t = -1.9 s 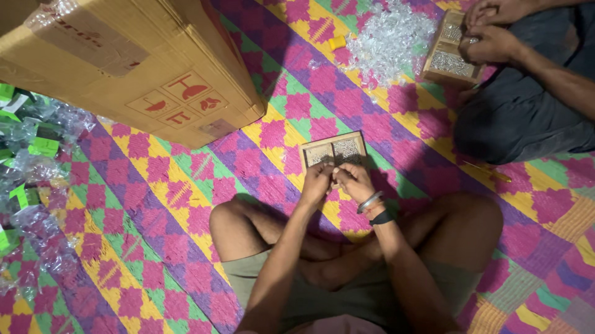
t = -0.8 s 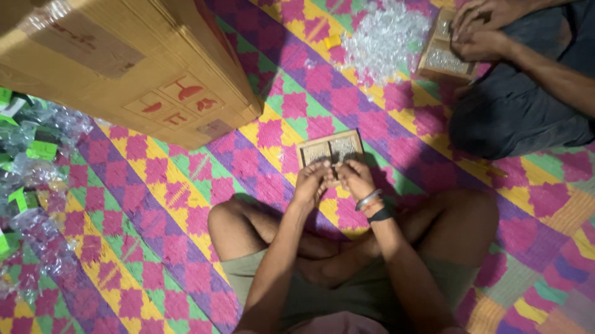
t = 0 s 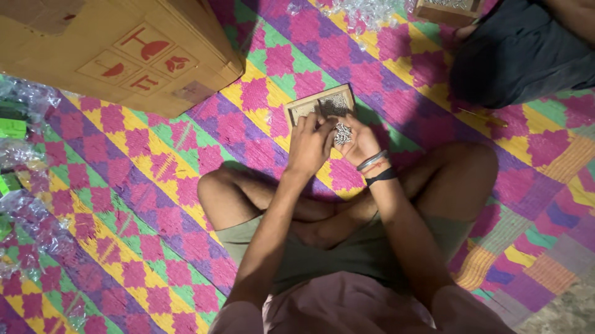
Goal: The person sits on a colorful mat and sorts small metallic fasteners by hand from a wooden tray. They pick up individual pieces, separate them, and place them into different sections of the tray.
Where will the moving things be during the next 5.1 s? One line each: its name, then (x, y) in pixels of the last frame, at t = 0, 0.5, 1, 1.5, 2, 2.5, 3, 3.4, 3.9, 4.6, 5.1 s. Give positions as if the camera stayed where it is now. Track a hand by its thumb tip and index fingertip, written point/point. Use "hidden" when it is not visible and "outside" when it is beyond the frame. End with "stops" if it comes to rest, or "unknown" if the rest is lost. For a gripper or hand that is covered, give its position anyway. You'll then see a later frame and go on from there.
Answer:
handful of small silver screws: (342, 135) (338, 139) (339, 141) (336, 146) hidden hidden hidden hidden (345, 133) (338, 137) (340, 142)
left hand: (333, 133)/(334, 122) (331, 131)/(320, 118) (326, 124)/(328, 117) (321, 131)/(320, 131) (317, 121)/(318, 129) (313, 125)/(323, 126) (315, 124)/(323, 135) (313, 122)/(322, 131) (310, 128)/(310, 123) (328, 138)/(328, 127) (319, 130)/(316, 126)
right hand: (349, 115)/(335, 117) (342, 120)/(336, 119) (333, 125)/(330, 128) (329, 129)/(328, 132) (326, 130)/(325, 135) (324, 130)/(321, 134) (323, 131)/(322, 137) (325, 128)/(322, 132) (350, 114)/(340, 118) (343, 118)/(330, 120) (334, 126)/(332, 130)

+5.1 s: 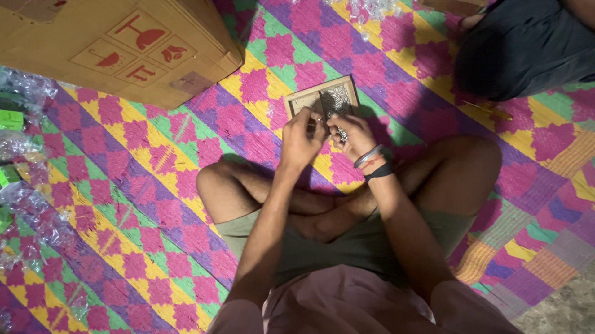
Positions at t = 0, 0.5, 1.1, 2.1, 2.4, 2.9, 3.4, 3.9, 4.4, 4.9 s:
wooden two-compartment tray: (324, 108) (324, 108) (324, 108) (324, 108) (324, 108) (322, 111) (323, 111) (322, 112) (326, 136) (326, 136)
handful of small silver screws: (341, 135) hidden hidden hidden hidden (359, 123) (360, 124) (360, 124) (338, 143) (335, 149)
left hand: (319, 123)/(317, 118) (321, 126)/(323, 120) (314, 119)/(320, 130) (313, 113)/(325, 121) (314, 111)/(324, 120) (327, 149)/(328, 145) (332, 146)/(327, 143) (325, 148)/(320, 132) (320, 145)/(319, 134) (326, 148)/(321, 136)
right hand: (334, 118)/(333, 123) (329, 126)/(328, 126) (322, 128)/(322, 130) (328, 123)/(326, 123) (330, 119)/(329, 120) (354, 104)/(353, 106) (355, 106)/(354, 105) (358, 107)/(355, 110) (343, 125)/(330, 127) (336, 131)/(333, 132)

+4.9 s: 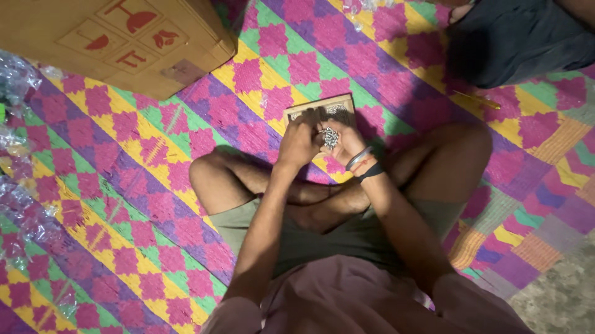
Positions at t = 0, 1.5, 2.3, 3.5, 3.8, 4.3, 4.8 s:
left hand: (321, 136)/(316, 125) (305, 122)/(307, 121) (305, 115)/(314, 127) (324, 130)/(321, 119) (321, 127)/(317, 120) (315, 126)/(314, 123) (308, 118)/(312, 121)
right hand: (330, 120)/(327, 121) (317, 130)/(317, 132) (316, 128)/(312, 129) (338, 112)/(325, 119) (334, 113)/(325, 117) (321, 124)/(320, 124) (318, 124)/(316, 127)

